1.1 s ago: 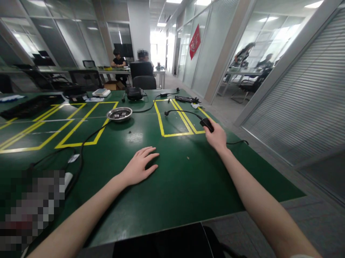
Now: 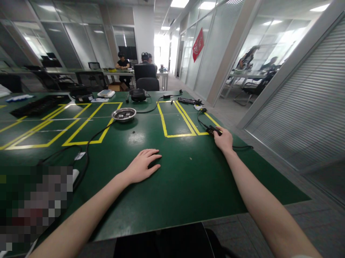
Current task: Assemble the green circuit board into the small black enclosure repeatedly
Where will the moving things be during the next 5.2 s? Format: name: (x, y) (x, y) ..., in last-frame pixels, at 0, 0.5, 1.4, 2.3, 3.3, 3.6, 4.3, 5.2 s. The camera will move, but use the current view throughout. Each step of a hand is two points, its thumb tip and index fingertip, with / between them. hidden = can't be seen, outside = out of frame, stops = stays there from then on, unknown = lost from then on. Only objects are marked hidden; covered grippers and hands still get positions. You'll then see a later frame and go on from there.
green circuit board with black power cord: (213, 132) (213, 134) (213, 134) (207, 133) (167, 169) (170, 167) (170, 165) (161, 171)
black enclosure lid: (215, 130) (215, 129) (216, 129) (207, 130) (165, 151) (163, 156) (159, 160) (161, 161)
black enclosure base: (212, 134) (212, 134) (211, 136) (202, 136) (165, 180) stops
left hand: (159, 166)/(162, 158) (159, 165)/(162, 158) (159, 166)/(162, 158) (159, 166)/(162, 158) (163, 178)/(165, 157) (162, 182)/(160, 164) (162, 178)/(161, 164) (161, 179)/(166, 165)

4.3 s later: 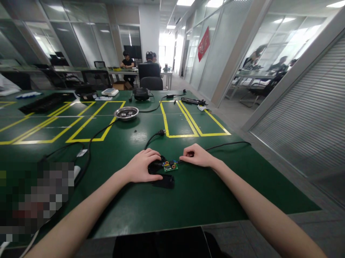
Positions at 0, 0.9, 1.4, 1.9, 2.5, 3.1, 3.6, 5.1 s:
green circuit board with black power cord: (170, 166) (161, 172) (164, 166) (164, 165) (164, 162) (163, 166) (164, 175) (164, 173)
left hand: (162, 178)/(162, 164) (162, 179)/(167, 165) (162, 174)/(167, 159) (164, 173)/(168, 155) (154, 153)/(148, 160) (152, 160)/(138, 167) (153, 173)/(140, 174) (153, 174)/(157, 170)
right hand: (178, 159)/(187, 162) (168, 167)/(178, 170) (173, 159)/(182, 163) (171, 157)/(180, 162) (172, 154)/(182, 161) (177, 161)/(182, 168) (175, 170)/(184, 170) (172, 172)/(175, 172)

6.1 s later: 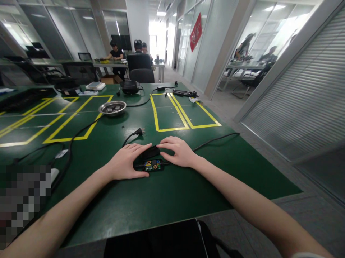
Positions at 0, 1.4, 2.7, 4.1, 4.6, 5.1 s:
green circuit board with black power cord: (153, 166) (155, 167) (154, 156) (156, 161) (197, 122) (204, 126)
black enclosure lid: (150, 152) (155, 164) (153, 154) (155, 158) (196, 120) (204, 124)
black enclosure base: (153, 169) (155, 171) (154, 159) (156, 164) (195, 124) (203, 127)
left hand: (148, 175)/(153, 145) (150, 173)/(149, 165) (154, 160)/(152, 152) (156, 157)/(153, 159) (154, 160)/(158, 148) (154, 162)/(157, 153)
right hand: (161, 155)/(158, 152) (167, 171)/(160, 163) (159, 159)/(153, 152) (154, 168)/(150, 154) (193, 123)/(195, 115) (199, 126)/(204, 121)

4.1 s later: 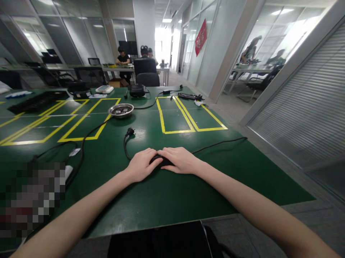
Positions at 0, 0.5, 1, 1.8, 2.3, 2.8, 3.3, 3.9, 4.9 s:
green circuit board with black power cord: (161, 162) (202, 125) (209, 129) (213, 129) (213, 129) (218, 128) (168, 158) (166, 153) (158, 161)
black enclosure lid: (161, 159) (202, 122) (209, 127) (215, 124) (217, 127) (218, 125) (170, 154) (160, 150) (157, 152)
black enclosure base: (161, 165) (200, 127) (208, 130) (211, 131) (211, 131) (211, 131) (163, 168) (161, 178) (161, 178)
left hand: (161, 158)/(158, 161) (159, 161)/(163, 150) (159, 163)/(163, 155) (159, 163)/(162, 156) (159, 164)/(162, 156) (159, 164)/(162, 156) (163, 169)/(164, 154) (161, 178)/(161, 151) (157, 167)/(151, 164)
right hand: (160, 169)/(156, 155) (198, 126)/(200, 118) (204, 129)/(208, 124) (213, 126)/(216, 124) (210, 129)/(219, 123) (215, 130)/(217, 126) (168, 163)/(163, 158) (168, 156)/(172, 154) (162, 167)/(162, 159)

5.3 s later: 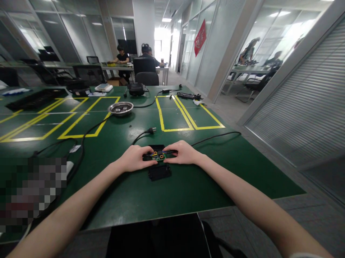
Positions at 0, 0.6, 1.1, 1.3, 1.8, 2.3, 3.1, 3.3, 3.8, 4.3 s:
green circuit board with black power cord: (158, 156) (157, 154) (159, 158) (159, 160) (160, 169) (160, 163) (160, 160) stops
black enclosure base: (160, 172) (160, 172) (160, 172) (160, 172) (160, 172) (160, 167) (161, 165) stops
left hand: (157, 162)/(153, 157) (156, 161)/(152, 156) (156, 165)/(149, 161) (155, 169)/(149, 164) (157, 179)/(146, 168) (155, 170)/(150, 165) (153, 169)/(152, 162) (153, 168)/(153, 158) (153, 160)/(154, 158) (152, 161)/(148, 163)
right hand: (163, 162)/(161, 154) (164, 160)/(161, 154) (166, 163)/(162, 157) (166, 166)/(163, 161) (168, 177)/(168, 170) (166, 169)/(167, 163) (167, 165)/(164, 156) (167, 165)/(163, 155) (166, 156)/(164, 155) (167, 157)/(170, 158)

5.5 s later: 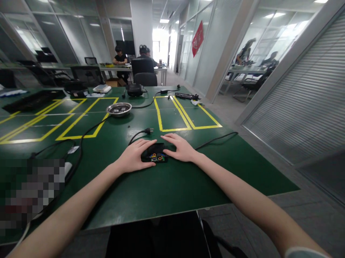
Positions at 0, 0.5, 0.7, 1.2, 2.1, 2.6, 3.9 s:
black enclosure lid: (154, 148) (159, 154) (160, 157) (158, 154) (153, 156) (154, 155) (161, 153)
left hand: (155, 164)/(158, 142) (155, 165)/(157, 154) (155, 165)/(155, 157) (156, 161)/(156, 153) (158, 160)/(157, 161) (156, 161)/(158, 157) (154, 159)/(157, 148)
right hand: (164, 151)/(160, 143) (168, 159)/(165, 157) (167, 164)/(165, 160) (163, 159)/(158, 153) (165, 163)/(157, 162) (165, 162)/(157, 162) (163, 161)/(155, 149)

